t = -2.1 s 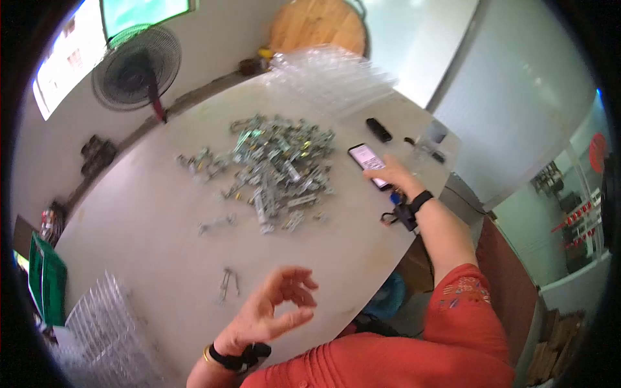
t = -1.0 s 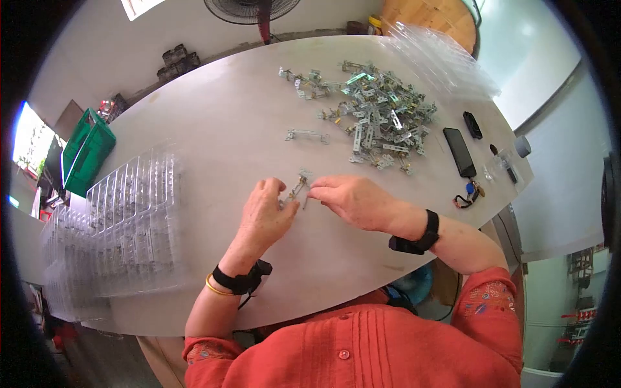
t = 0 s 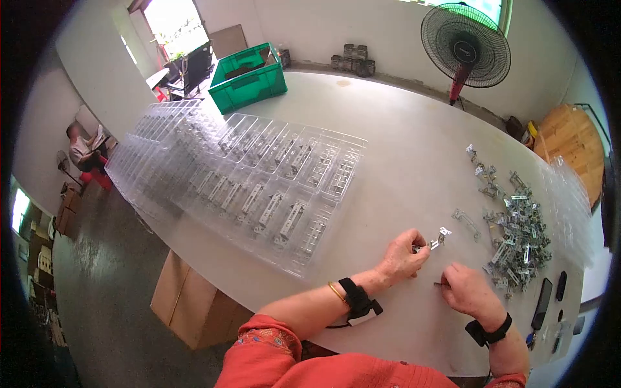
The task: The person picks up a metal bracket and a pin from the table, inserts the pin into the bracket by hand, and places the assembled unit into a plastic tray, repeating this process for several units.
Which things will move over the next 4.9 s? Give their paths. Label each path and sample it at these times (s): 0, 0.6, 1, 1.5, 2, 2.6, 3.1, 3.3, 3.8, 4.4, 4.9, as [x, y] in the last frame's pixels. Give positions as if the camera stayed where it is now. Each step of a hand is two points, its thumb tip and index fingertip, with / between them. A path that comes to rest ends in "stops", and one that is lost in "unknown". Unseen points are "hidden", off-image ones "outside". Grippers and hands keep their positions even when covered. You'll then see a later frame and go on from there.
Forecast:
slotted metal bracket: [431, 244] [434, 240] [433, 238] [428, 229] [430, 232] [437, 244] [432, 253] [428, 247] [430, 249] [428, 250] [424, 253]
thin metal pin: [440, 284] [445, 284] [448, 278] [474, 225] [450, 219] [458, 243] [453, 246] [452, 247] [449, 251] [449, 247] [451, 252]
left hand: [428, 248]/[422, 248] [428, 244]/[423, 246] [427, 242]/[424, 244] [423, 236]/[419, 230] [422, 240]/[420, 232] [427, 242]/[423, 217] [425, 237]/[431, 232] [426, 233]/[429, 227] [432, 239]/[431, 236] stops
right hand: [449, 286]/[451, 281] [446, 288]/[452, 282] [448, 275]/[445, 270] [475, 231]/[475, 227] [455, 222]/[453, 219] [462, 245]/[457, 244] [447, 255]/[442, 254] [452, 250]/[450, 248] [448, 255]/[442, 255] [449, 253]/[445, 252] [452, 255]/[449, 255]

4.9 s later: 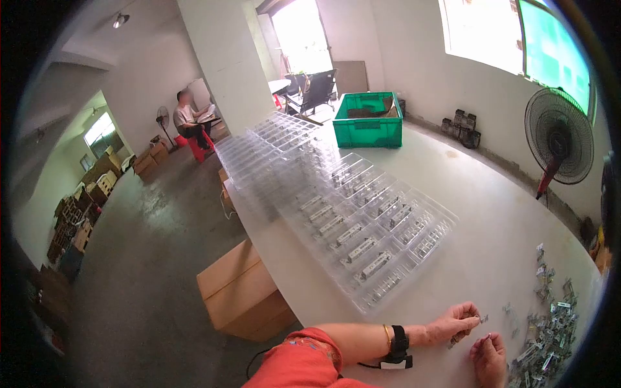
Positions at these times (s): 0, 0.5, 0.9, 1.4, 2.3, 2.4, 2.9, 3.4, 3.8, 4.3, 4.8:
slotted metal bracket: [467, 331] [470, 325] [470, 324] [468, 333] [474, 337] [473, 337] [471, 341] [474, 347] [468, 357] [471, 334] [473, 337]
left hand: [478, 319]/[477, 319] [476, 318]/[478, 316] [476, 315]/[478, 314] [476, 326]/[476, 324] [474, 337]/[475, 330] [472, 338]/[473, 329] [469, 344]/[472, 334] [472, 350]/[472, 341] [466, 359]/[469, 350] [479, 328]/[476, 324] [477, 335]/[474, 330]

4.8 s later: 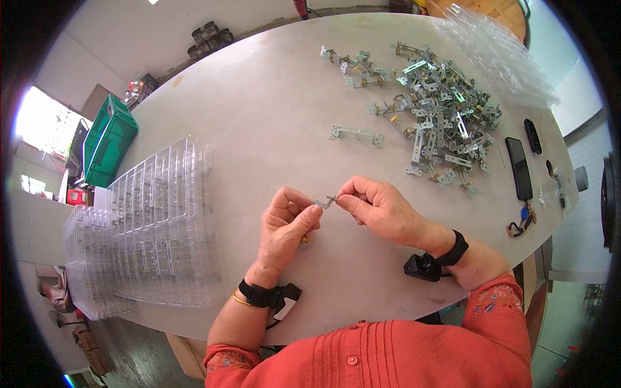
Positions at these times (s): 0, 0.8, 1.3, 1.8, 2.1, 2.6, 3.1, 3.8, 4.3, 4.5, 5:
slotted metal bracket: [315, 211] [339, 229] [310, 228] [309, 189] [307, 196] [309, 211] [315, 215] [311, 205] [310, 202] [311, 202] [317, 207]
thin metal pin: [332, 198] [334, 198] [326, 217] [338, 173] [344, 189] outside [389, 224] [314, 203] [320, 198] stops
left hand: [316, 206]/[309, 205] [334, 228]/[329, 227] [308, 203]/[316, 210] [300, 197]/[302, 168] [292, 190]/[302, 179] [304, 201]/[315, 184] [317, 207]/[326, 191] [308, 201]/[309, 194] [308, 200]/[308, 193] [309, 202]/[309, 194] [316, 209]/[314, 201]
right hand: [341, 199]/[342, 206] [341, 207]/[341, 215] [338, 224]/[341, 222] [347, 178]/[340, 184] [350, 196]/[346, 203] outside [405, 251]/[397, 245] [320, 207]/[320, 211] [328, 202]/[328, 203] [333, 206]/[334, 201] [328, 203]/[328, 203]

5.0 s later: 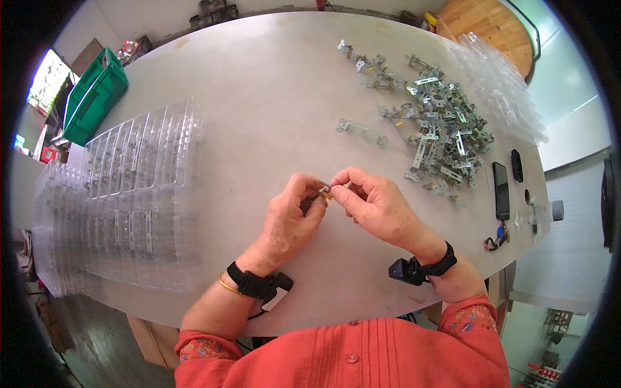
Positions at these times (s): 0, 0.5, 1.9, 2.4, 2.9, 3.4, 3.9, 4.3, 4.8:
slotted metal bracket: [322, 195] [317, 191] [336, 207] [318, 194] [320, 189] [325, 189] [329, 189] [327, 188] [315, 187]
thin metal pin: [329, 187] [343, 173] [342, 195] [331, 182] [332, 191] [330, 197] [328, 202] [358, 198] [362, 192]
left hand: [321, 197]/[320, 188] [318, 187]/[316, 183] [340, 217]/[326, 195] [327, 202]/[317, 182] [324, 205]/[318, 176] [324, 207]/[328, 188] [325, 208]/[319, 191] [325, 205]/[311, 194] [311, 206]/[294, 200]
right hand: [339, 192]/[336, 193] [352, 177]/[350, 180] [348, 194]/[340, 194] [344, 188]/[337, 180] [349, 195]/[344, 189] [340, 203]/[335, 201] [341, 198]/[344, 197] [367, 201]/[368, 205] [368, 196]/[369, 201]

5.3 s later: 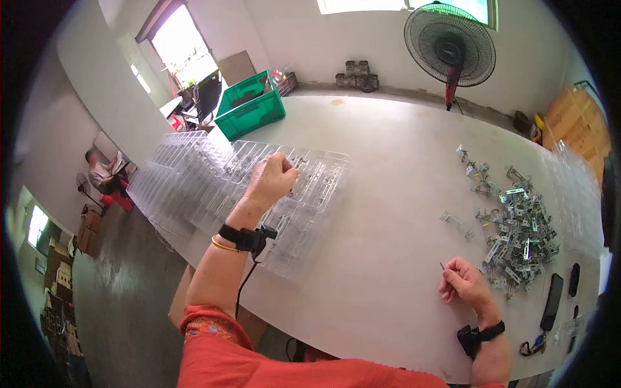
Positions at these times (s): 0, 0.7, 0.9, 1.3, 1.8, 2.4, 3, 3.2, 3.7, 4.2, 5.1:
slotted metal bracket: [294, 177] [307, 172] [310, 175] hidden hidden hidden hidden hidden hidden hidden hidden
thin metal pin: [442, 267] [441, 268] [441, 267] [440, 267] [441, 261] [437, 271] [460, 245] [461, 222] [453, 213] [453, 216] [464, 208]
slotted metal bracket: [457, 225] [457, 225] [457, 225] [457, 225] [457, 225] [457, 225] [444, 222] [438, 217] [435, 214] [435, 216] [440, 226]
left hand: [294, 171]/[287, 172] [306, 176]/[300, 173] [308, 171]/[298, 169] [474, 365]/[513, 341] [408, 275]/outside [463, 216]/[465, 208] [450, 218]/[447, 221] [440, 210]/[439, 215] [436, 206]/[435, 212] [437, 208]/[434, 213] [443, 220]/[439, 225]
right hand: [447, 270]/[446, 275] [446, 272]/[444, 276] [445, 272]/[444, 276] [442, 271]/[441, 276] [444, 267]/[441, 273] [442, 276]/[440, 280] [463, 252]/[458, 256] [462, 228]/[459, 230] [456, 219]/[453, 222] [457, 220]/[455, 217] [462, 215]/[460, 218]

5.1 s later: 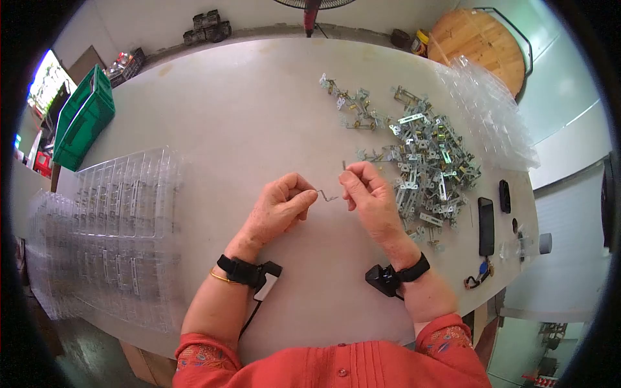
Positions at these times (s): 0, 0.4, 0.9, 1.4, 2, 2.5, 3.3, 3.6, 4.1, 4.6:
thin metal pin: [343, 166] [331, 185] [328, 191] [330, 200] [334, 201] [348, 183] [333, 193] stops
slotted metal bracket: [316, 193] [301, 187] [314, 190] [326, 217] [308, 203] [324, 183] [316, 187] [315, 187] [317, 189] [325, 199]
left hand: [317, 191]/[313, 195] [299, 175]/[302, 184] [311, 187]/[309, 194] [324, 212]/[320, 216] [310, 185]/[316, 195] [308, 181]/[323, 171] [311, 181]/[316, 197] [312, 183]/[315, 197] [317, 188]/[316, 199] [326, 200]/[322, 204]
right hand: [342, 176]/[341, 179] [336, 191]/[335, 197] [338, 199]/[333, 200] [337, 204]/[333, 212] [339, 213]/[339, 209] [353, 192]/[346, 193] [340, 202]/[337, 206] [340, 204]/[336, 204] [342, 206]/[342, 194] [341, 205]/[336, 198]

